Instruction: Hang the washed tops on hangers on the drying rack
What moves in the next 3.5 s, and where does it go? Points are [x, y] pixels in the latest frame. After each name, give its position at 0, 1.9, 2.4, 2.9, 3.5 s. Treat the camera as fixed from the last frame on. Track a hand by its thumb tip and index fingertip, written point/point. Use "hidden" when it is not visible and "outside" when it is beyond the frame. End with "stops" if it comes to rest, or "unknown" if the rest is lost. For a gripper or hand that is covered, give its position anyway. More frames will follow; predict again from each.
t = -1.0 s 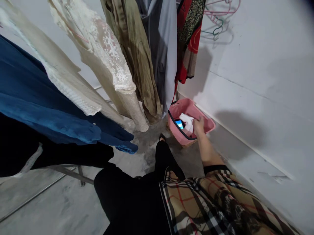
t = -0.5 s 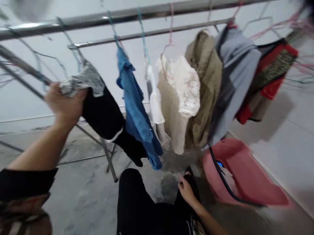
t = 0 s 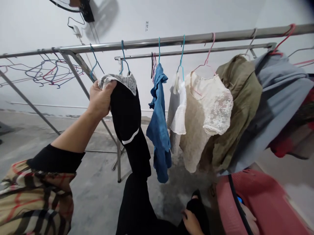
black top with white lace collar: [128, 121] hidden hidden [271, 218] [260, 211]
blue ruffled top: [159, 124] [163, 122] [162, 117] [157, 127] [153, 131]
left hand: [116, 79]/[111, 82] [173, 86]/[159, 68] [170, 85]/[164, 86] [165, 94]/[160, 92] [148, 104]/[153, 103]

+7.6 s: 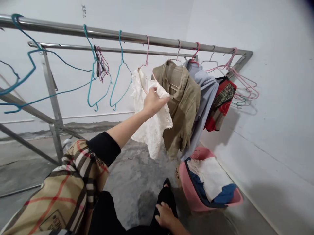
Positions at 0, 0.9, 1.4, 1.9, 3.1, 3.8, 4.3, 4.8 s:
cream lace top: [150, 114] [146, 121] [143, 125] [138, 119] [143, 122] [147, 118] [148, 136] [150, 130]
light pink hanger: [147, 66] [147, 66] [147, 66] [147, 66] [147, 66] [147, 66] [147, 66] [141, 69]
right hand: [157, 222]/[151, 208] [158, 221]/[155, 216] [157, 221]/[155, 214] [158, 220]/[156, 214] [153, 189]/[152, 179] [154, 166]/[161, 151] [147, 124]/[148, 119] [152, 119]/[152, 111]

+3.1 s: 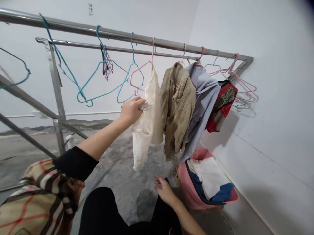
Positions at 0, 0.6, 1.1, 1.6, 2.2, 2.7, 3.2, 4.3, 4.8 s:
cream lace top: [146, 121] [150, 117] [151, 134] [152, 129] [167, 157] [265, 117] [199, 169] stops
olive button-up shirt: [177, 106] [177, 106] [177, 106] [177, 106] [177, 106] [177, 106] [177, 106] [155, 97] [153, 103]
light pink hanger: [143, 75] [143, 75] [143, 75] [151, 68] [141, 72] [152, 81] stops
left hand: [139, 107]/[144, 106] [155, 123]/[157, 123] [168, 108]/[155, 95] [161, 66]/[157, 85] [138, 74]/[141, 82] [141, 132]/[128, 112] [127, 167]/[125, 158] [120, 176]/[122, 170] [123, 178]/[125, 172]
right hand: [155, 185]/[154, 176] [158, 162]/[164, 148] [153, 122]/[153, 117] [156, 118]/[156, 110] [173, 132]/[171, 131] [271, 103]/[277, 89] [210, 118]/[212, 114] [194, 90]/[195, 89] [182, 102]/[182, 98]

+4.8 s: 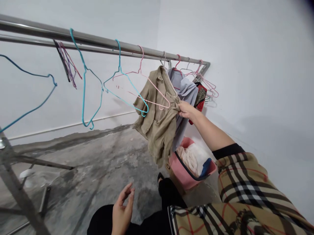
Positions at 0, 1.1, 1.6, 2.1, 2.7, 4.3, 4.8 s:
olive button-up shirt: [159, 114] [158, 134] [158, 183] [165, 171] [201, 149] [197, 155] [197, 155]
light gray hoodie: [185, 91] [185, 91] [185, 91] [185, 91] [185, 91] [171, 106] [170, 106]
right hand: [172, 105]/[171, 102] [163, 120]/[158, 113] [154, 181]/[144, 169] [177, 167]/[173, 162] [205, 137]/[208, 132] [198, 85]/[197, 85] [194, 91]/[195, 89]

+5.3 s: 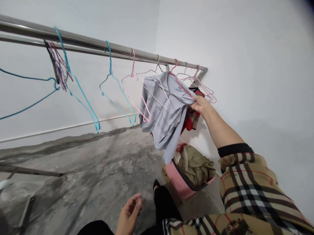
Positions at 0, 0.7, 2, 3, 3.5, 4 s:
light gray hoodie: [166, 113] [168, 116] [166, 117] [168, 146] [216, 137] [209, 143]

